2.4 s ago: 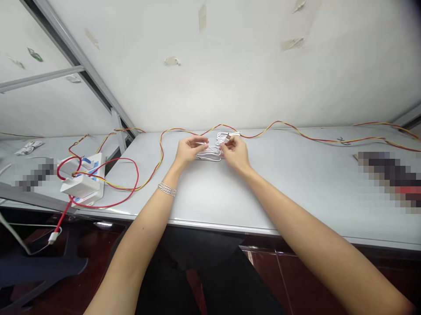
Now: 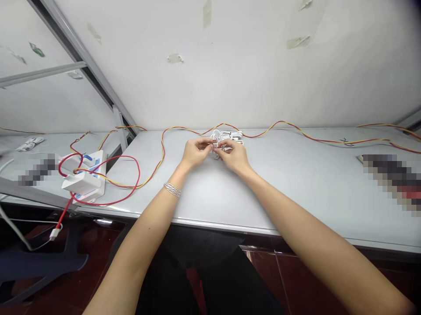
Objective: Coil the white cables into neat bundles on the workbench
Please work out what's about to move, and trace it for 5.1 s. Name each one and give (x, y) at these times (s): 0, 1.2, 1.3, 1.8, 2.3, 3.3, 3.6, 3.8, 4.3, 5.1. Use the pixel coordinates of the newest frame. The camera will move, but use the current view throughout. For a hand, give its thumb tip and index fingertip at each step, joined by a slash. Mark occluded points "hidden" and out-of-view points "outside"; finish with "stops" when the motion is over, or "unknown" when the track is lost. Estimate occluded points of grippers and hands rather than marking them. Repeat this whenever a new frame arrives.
white USB cable: (216, 144) (214, 143) (214, 143) (216, 143) (217, 144) (215, 153) (216, 154) (217, 153) (217, 151) (217, 149)
left hand: (217, 146)/(215, 144) (209, 134)/(206, 137) (211, 135)/(207, 139) (207, 132)/(204, 137) (204, 130)/(202, 137) (211, 138)/(209, 140) (217, 148)/(209, 137) (214, 145)/(207, 140) (209, 146)/(208, 142) (212, 146)/(210, 145)
right hand: (214, 148)/(217, 148) (222, 141)/(220, 142) (222, 140)/(220, 141) (225, 139)/(222, 139) (225, 133)/(223, 138) (218, 147)/(218, 147) (216, 150)/(217, 146) (215, 152)/(217, 145) (217, 149)/(217, 149) (217, 147)/(217, 154)

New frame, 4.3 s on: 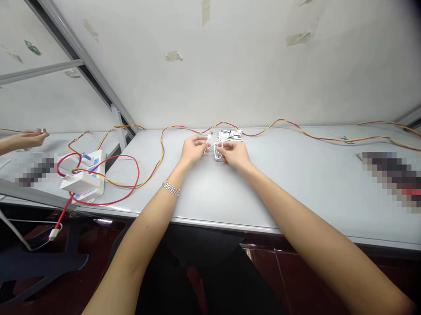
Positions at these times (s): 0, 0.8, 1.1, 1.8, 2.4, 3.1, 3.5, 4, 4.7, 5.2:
left hand: (208, 145)/(208, 141) (212, 145)/(209, 143) (213, 146)/(209, 144) (215, 148)/(209, 147) (219, 149)/(213, 148) (215, 147)/(212, 144) (213, 146)/(211, 142) (211, 146)/(211, 142) (211, 147)/(212, 144) (212, 149)/(213, 146)
right hand: (217, 147)/(216, 148) (216, 146)/(217, 153) (216, 146)/(217, 154) (216, 146)/(215, 153) (217, 148)/(214, 153) (217, 147)/(215, 153) (219, 145)/(220, 154) (221, 146)/(224, 155) stops

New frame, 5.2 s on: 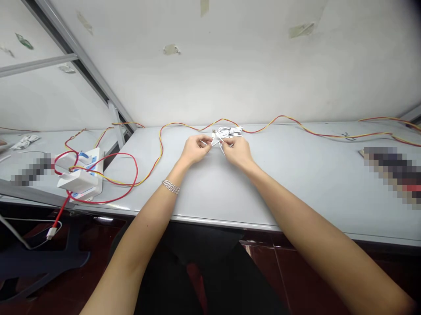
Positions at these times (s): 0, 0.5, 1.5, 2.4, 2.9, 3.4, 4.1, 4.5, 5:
left hand: (211, 146)/(213, 143) (214, 149)/(214, 144) (214, 148)/(213, 145) (212, 143)/(210, 135) (214, 144)/(212, 132) (215, 144)/(213, 134) (214, 142)/(213, 139) (218, 144)/(213, 141) (217, 142)/(211, 134)

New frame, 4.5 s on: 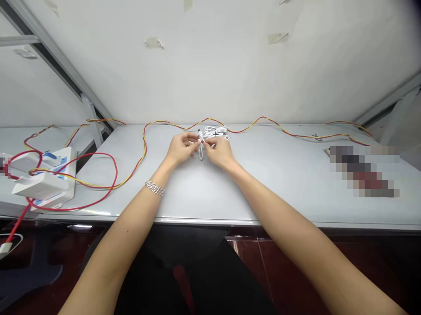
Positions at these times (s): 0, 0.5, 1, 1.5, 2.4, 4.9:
left hand: (203, 143)/(198, 140) (202, 142)/(196, 133) (198, 140)/(194, 134) (200, 139)/(189, 136) (205, 145)/(195, 141) (202, 148)/(199, 140)
right hand: (204, 144)/(202, 151) (203, 146)/(197, 151) (203, 144)/(198, 146) (202, 142)/(202, 142) (203, 143)/(203, 142) (221, 114)/(223, 115)

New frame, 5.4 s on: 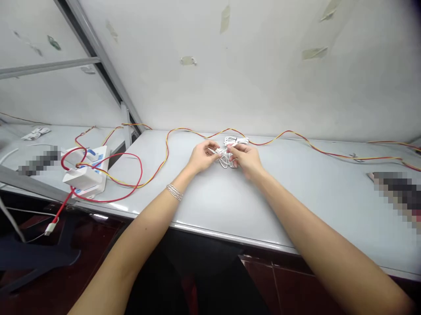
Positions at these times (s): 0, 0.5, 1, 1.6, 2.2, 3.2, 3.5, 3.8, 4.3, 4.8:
left hand: (225, 156)/(219, 148) (226, 149)/(217, 145) (218, 143)/(210, 139) (220, 147)/(218, 142) (220, 146)/(217, 144) (220, 145)/(218, 142) (222, 149)/(221, 144) stops
right hand: (225, 144)/(229, 149) (235, 139)/(236, 148) (222, 155)/(221, 152) (222, 156)/(221, 153) (225, 152)/(226, 156) stops

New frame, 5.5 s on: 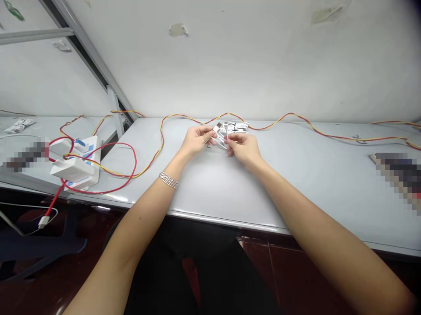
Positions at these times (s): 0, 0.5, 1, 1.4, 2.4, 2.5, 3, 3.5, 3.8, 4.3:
left hand: (219, 132)/(217, 133) (219, 132)/(217, 130) (219, 133)/(217, 130) (218, 134)/(217, 131) (219, 133)/(217, 130) (219, 132)/(217, 130) (214, 131)/(216, 130) (217, 133)/(213, 130) (218, 134)/(212, 133) (213, 129)/(207, 125)

